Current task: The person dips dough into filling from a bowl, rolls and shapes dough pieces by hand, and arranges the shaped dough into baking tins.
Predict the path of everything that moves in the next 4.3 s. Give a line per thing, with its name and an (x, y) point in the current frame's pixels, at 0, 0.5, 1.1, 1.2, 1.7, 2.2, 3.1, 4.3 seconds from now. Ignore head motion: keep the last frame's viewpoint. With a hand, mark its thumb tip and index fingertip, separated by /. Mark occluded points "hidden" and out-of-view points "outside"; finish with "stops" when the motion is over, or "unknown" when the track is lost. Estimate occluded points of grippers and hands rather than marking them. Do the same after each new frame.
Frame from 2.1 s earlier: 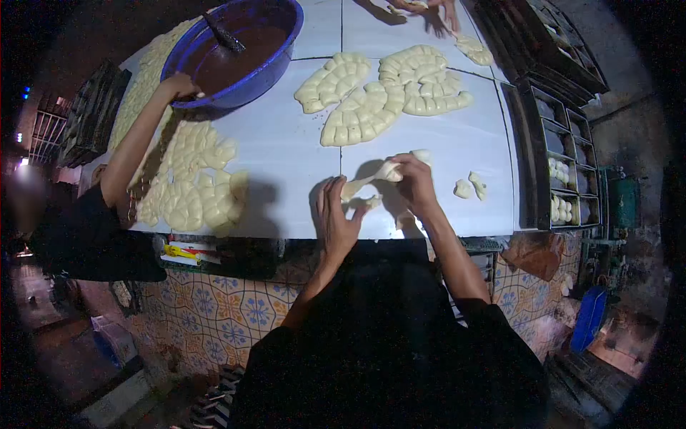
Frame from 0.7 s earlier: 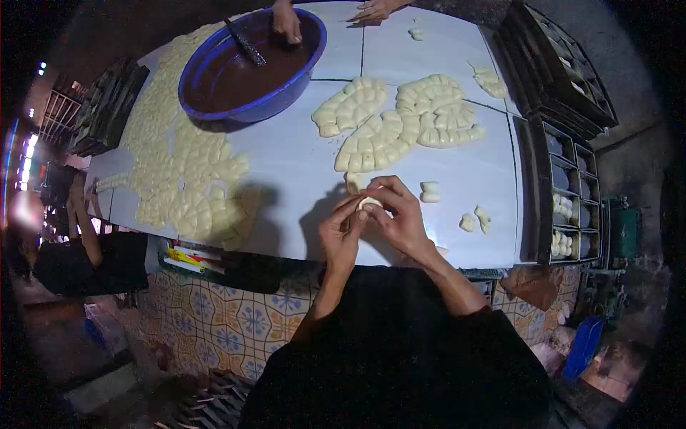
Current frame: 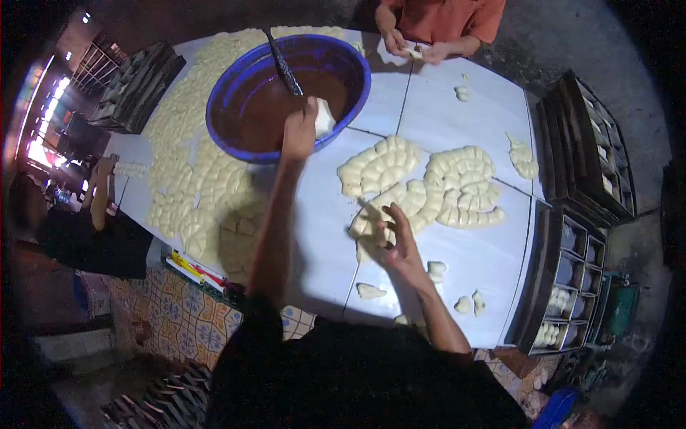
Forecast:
dough piece: (323, 116) (375, 183) (415, 280) (418, 287) (451, 289) (451, 280) stops
dough piece: (463, 306) (463, 306) (463, 306) (463, 306) (460, 304) (456, 302) (396, 250) (318, 130)
left hand: (316, 102)/(318, 117) (324, 142)/(367, 161) (417, 286)/(421, 279) (416, 290)/(418, 283) (424, 303)/(427, 272) (400, 297)/(405, 288) (385, 244)/(391, 236) (328, 100)/(320, 116)
right hand: (392, 253)/(393, 203) (409, 216)/(392, 204) (429, 281)/(426, 276) (421, 298)/(420, 287) (452, 301)/(462, 275) (451, 308)/(457, 300) (411, 256)/(405, 232) (411, 233)/(409, 201)

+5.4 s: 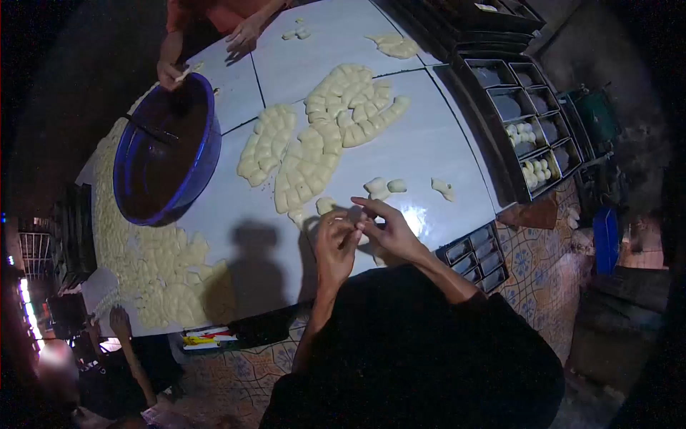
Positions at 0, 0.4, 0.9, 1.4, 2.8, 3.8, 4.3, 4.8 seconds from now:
dough piece: (361, 219) (396, 169) (391, 177) stops
dough piece: (443, 189) (427, 190) (404, 192) (375, 196) (249, 172) (366, 237) (413, 183) (413, 182)
dough piece: (330, 247) (330, 247) (330, 247) (330, 247) (330, 247) (330, 247) (330, 247) (309, 255)
left hand: (359, 231)/(345, 215) (328, 224)/(322, 212) (292, 243)/(291, 239) (349, 232)/(343, 216) (196, 164)/(225, 157) (368, 238)/(345, 202) (279, 239)/(276, 231) (292, 259)/(292, 247)
right hand: (360, 224)/(353, 206) (396, 179)/(391, 162) (398, 202)/(384, 167) (380, 210)/(375, 186) (294, 173)/(284, 173) (368, 245)/(357, 228) (409, 194)/(405, 170) (306, 270)/(293, 258)

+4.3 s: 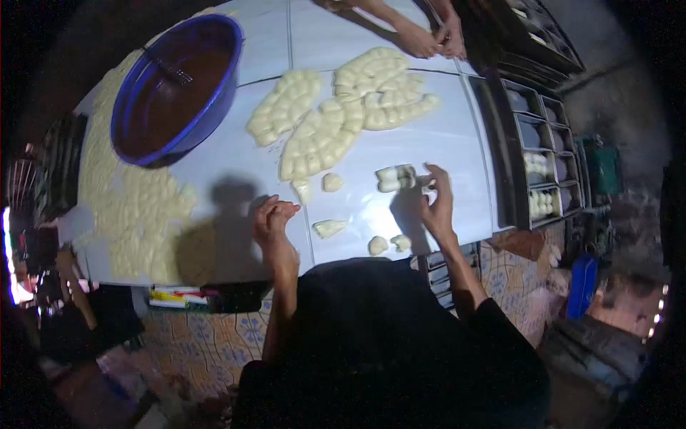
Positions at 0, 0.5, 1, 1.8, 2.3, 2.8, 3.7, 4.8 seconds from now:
dough piece: (329, 227) (312, 229) (321, 193) (205, 89) (316, 178) (355, 205) (425, 173) (425, 170)
left hand: (280, 208)/(278, 198) (292, 232)/(294, 219) (268, 207)/(301, 186) (190, 73)/(206, 94) (319, 184)/(312, 164) (358, 210)/(356, 195) (294, 185)/(282, 170) (239, 198)/(309, 164)
right hand: (423, 192)/(426, 167) (306, 246)/(295, 232) (295, 220)/(297, 165) (313, 147)/(316, 125) (327, 198)/(315, 179) (362, 210)/(356, 200) (437, 176)/(429, 159) (314, 194)/(289, 162)

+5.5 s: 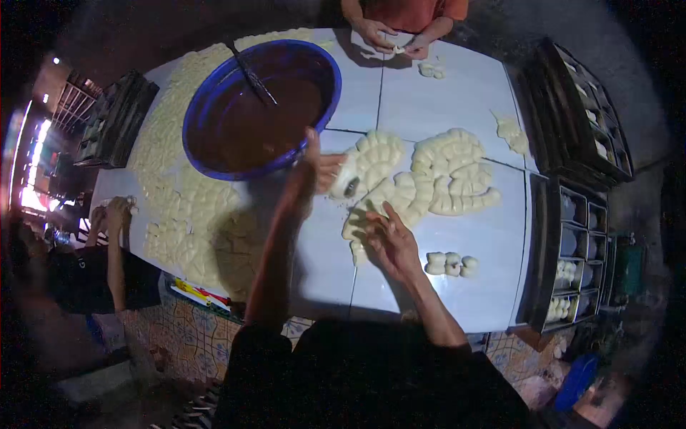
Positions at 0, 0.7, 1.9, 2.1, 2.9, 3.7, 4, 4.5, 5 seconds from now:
dough piece: (346, 180) (396, 273) (482, 276) stops
dough piece: (358, 253) (358, 253) (354, 249) (354, 269) (315, 142) (366, 228) (391, 270) (421, 295) (431, 329)
left hand: (310, 132)/(341, 161) (409, 279)/(405, 278) (332, 272)/(331, 264) (339, 284)/(331, 264) (272, 126)/(311, 128) (361, 234)/(340, 207) (381, 263)/(372, 232) (415, 301)/(417, 292) (429, 331)/(439, 307)
right hand: (392, 221)/(382, 204) (408, 288)/(408, 277) (353, 265)/(351, 252) (356, 281)/(354, 263) (405, 240)/(381, 203) (380, 231)/(372, 225) (391, 275)/(391, 266) (433, 286)/(428, 282) (431, 321)/(422, 303)

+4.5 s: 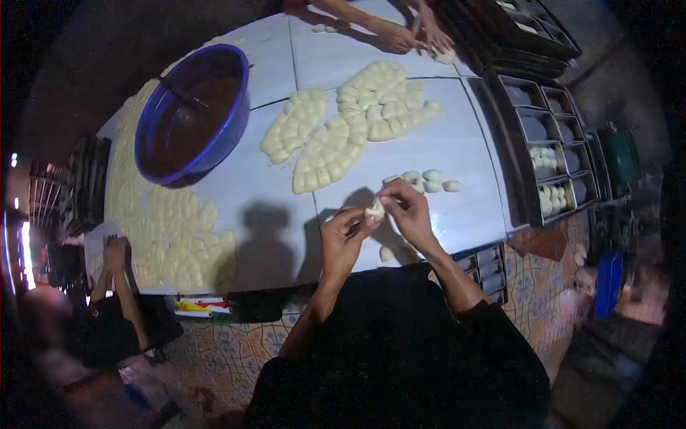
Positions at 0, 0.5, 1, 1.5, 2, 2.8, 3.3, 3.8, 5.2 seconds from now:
dough piece: (417, 187) (417, 187) (417, 187) (419, 186) (475, 169) (540, 125) (545, 128) hidden hidden
dough piece: (412, 177) (412, 177) (412, 177) (417, 178) (474, 168) (539, 120) (543, 119) hidden hidden
dough piece: (433, 187) (433, 187) (433, 187) (431, 188) (482, 168) (546, 126) (554, 129) hidden hidden
dough piece: (433, 176) (433, 176) (433, 176) (429, 177) (481, 166) (545, 121) (552, 121) hidden hidden
dough piece: (451, 186) (451, 186) (451, 186) (468, 176) (487, 166) (550, 126) (562, 131) hidden hidden
dough piece: (374, 211) (406, 246) (453, 172) (476, 166) (500, 160) (556, 120) (560, 124) hidden hidden
dough piece: hidden hidden (415, 247) (415, 247) (415, 247) (415, 247) (415, 247) (413, 247) (228, 115)
pair of shaped dough rolls: (393, 180) (393, 180) (393, 180) (412, 184) (467, 169) (535, 126) (537, 123) hidden hidden
left hand: (371, 220)/(371, 211) (402, 248)/(399, 218) (393, 204)/(395, 186) (425, 202)/(419, 168) (475, 168)/(473, 162) (543, 134)/(546, 113) (369, 197)/(362, 190) (343, 250)/(342, 244) (212, 85)/(229, 112)
right hand: (384, 198)/(379, 197) (403, 239)/(388, 226) (461, 179)/(454, 156) (435, 200)/(429, 171) (506, 172)/(489, 157) (558, 131)/(549, 110) (466, 224)/(454, 216) (413, 255)/(399, 244) (332, 155)/(332, 132)

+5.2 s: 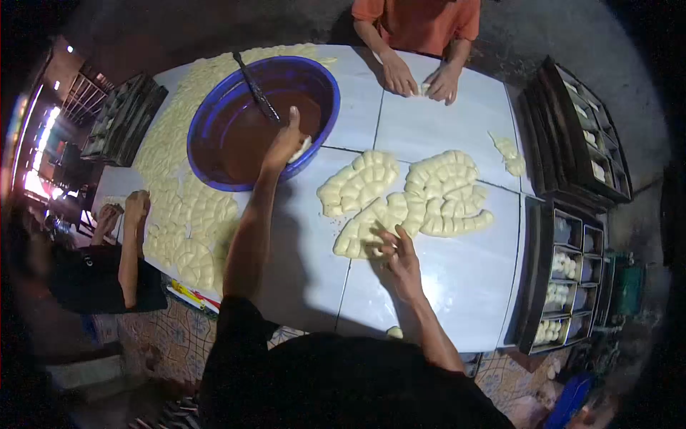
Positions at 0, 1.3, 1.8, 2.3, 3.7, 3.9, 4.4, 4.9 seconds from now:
dough piece: (301, 148) (395, 325) (406, 301) stops
dough piece: (394, 332) hidden (392, 333) (385, 317) (395, 280) (409, 303) (400, 314) (420, 305)
left hand: (297, 112)/(302, 144) (396, 344)/(397, 319) (348, 319)/(348, 314) (380, 320)/(382, 315) (392, 292)/(394, 276) (401, 307)/(406, 299) (400, 311)/(401, 311) (388, 303)/(390, 294)
right hand: (392, 254)/(397, 224) (396, 338)/(390, 320) (393, 338)/(398, 324) (404, 316)/(395, 302) (400, 296)/(400, 284) (414, 307)/(416, 293) (405, 319)/(410, 302) (416, 312)/(418, 293)

